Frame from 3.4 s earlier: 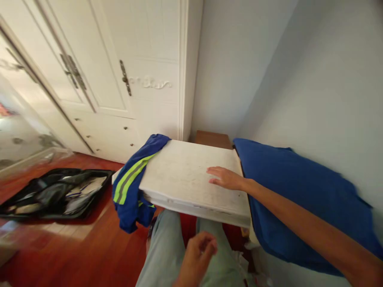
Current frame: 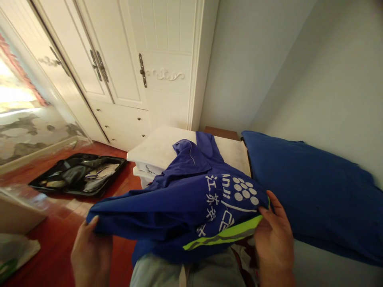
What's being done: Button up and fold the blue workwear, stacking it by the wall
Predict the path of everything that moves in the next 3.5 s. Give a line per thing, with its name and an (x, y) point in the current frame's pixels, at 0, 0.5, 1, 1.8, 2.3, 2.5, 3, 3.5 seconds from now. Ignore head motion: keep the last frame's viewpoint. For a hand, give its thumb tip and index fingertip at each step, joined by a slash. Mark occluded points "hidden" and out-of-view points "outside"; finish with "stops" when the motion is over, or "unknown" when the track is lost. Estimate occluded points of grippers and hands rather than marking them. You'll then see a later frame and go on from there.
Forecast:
blue work jacket with reflective stripes: (189, 199) (191, 197) (193, 199) (153, 200) (219, 137) (213, 164) (213, 186) (206, 187)
right hand: (261, 204)/(266, 191) (248, 209)/(250, 183) (224, 212)/(237, 182) (207, 148)/(200, 145) unknown

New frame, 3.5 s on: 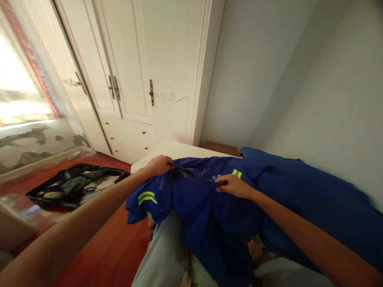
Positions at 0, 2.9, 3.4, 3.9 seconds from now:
blue work jacket with reflective stripes: (206, 203) (208, 203) (209, 203) (215, 195)
left hand: (173, 168)/(170, 169) (152, 165)/(157, 162) (155, 165)/(147, 167) (144, 141)/(141, 145)
right hand: (217, 189)/(214, 187) (263, 192)/(254, 182) (273, 169)/(282, 168) (311, 128)/(304, 126)

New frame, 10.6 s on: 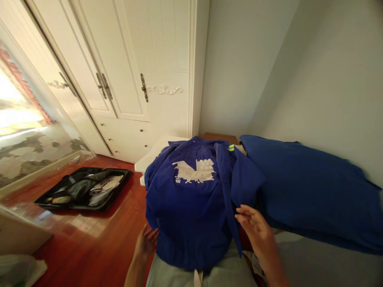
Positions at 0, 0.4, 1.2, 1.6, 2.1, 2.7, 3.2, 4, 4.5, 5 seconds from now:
blue work jacket with reflective stripes: (197, 193) (198, 193) (199, 194) (198, 195) (208, 189) (207, 189) (202, 191) stops
left hand: (150, 226)/(153, 227) (147, 228)/(147, 225) (154, 222)/(156, 223) (144, 218)/(146, 214) (201, 218)/(211, 211) (203, 228)/(195, 214) (201, 244)/(211, 232) (211, 267)/(226, 271) (200, 274)/(203, 275) (222, 244)/(219, 259)
right hand: (241, 216)/(242, 210) (231, 229)/(237, 218) (228, 232)/(231, 223) (230, 232)/(232, 222) (223, 230)/(228, 211) (218, 224)/(219, 212) (219, 232)/(220, 222) (206, 234)/(202, 235) (205, 215)/(204, 214) (216, 218)/(214, 218)

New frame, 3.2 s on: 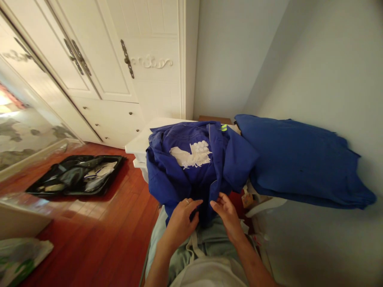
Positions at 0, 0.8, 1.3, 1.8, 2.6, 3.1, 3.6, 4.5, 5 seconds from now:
left hand: (195, 212)/(204, 202) (203, 228)/(217, 231) (193, 234)/(196, 234) (214, 209)/(211, 222) (191, 198)/(184, 195) (198, 201)/(188, 193) (196, 201)/(195, 201) (201, 204)/(198, 200) (200, 204)/(195, 214)
right hand: (211, 200)/(212, 193) (199, 203)/(196, 205) (198, 187)/(198, 187) (208, 188)/(207, 190) (211, 194)/(214, 183) (214, 201)/(213, 201) (209, 206)/(210, 200) (210, 206)/(204, 196) (204, 203)/(201, 193)

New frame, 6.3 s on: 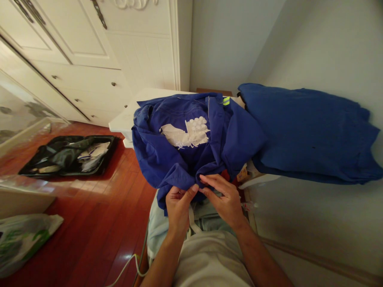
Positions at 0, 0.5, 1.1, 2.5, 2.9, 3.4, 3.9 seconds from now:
left hand: (197, 185)/(192, 184) (197, 186)/(191, 181) (197, 186)/(190, 180) (206, 192)/(198, 182) (203, 191)/(199, 181) (191, 185)/(189, 179) (192, 179)/(187, 174)
right hand: (202, 187)/(197, 177) (203, 189)/(200, 183) (204, 190)/(196, 183) (207, 187)/(199, 177) (208, 189)/(201, 180) (214, 172)/(221, 158) (215, 173)/(215, 160)

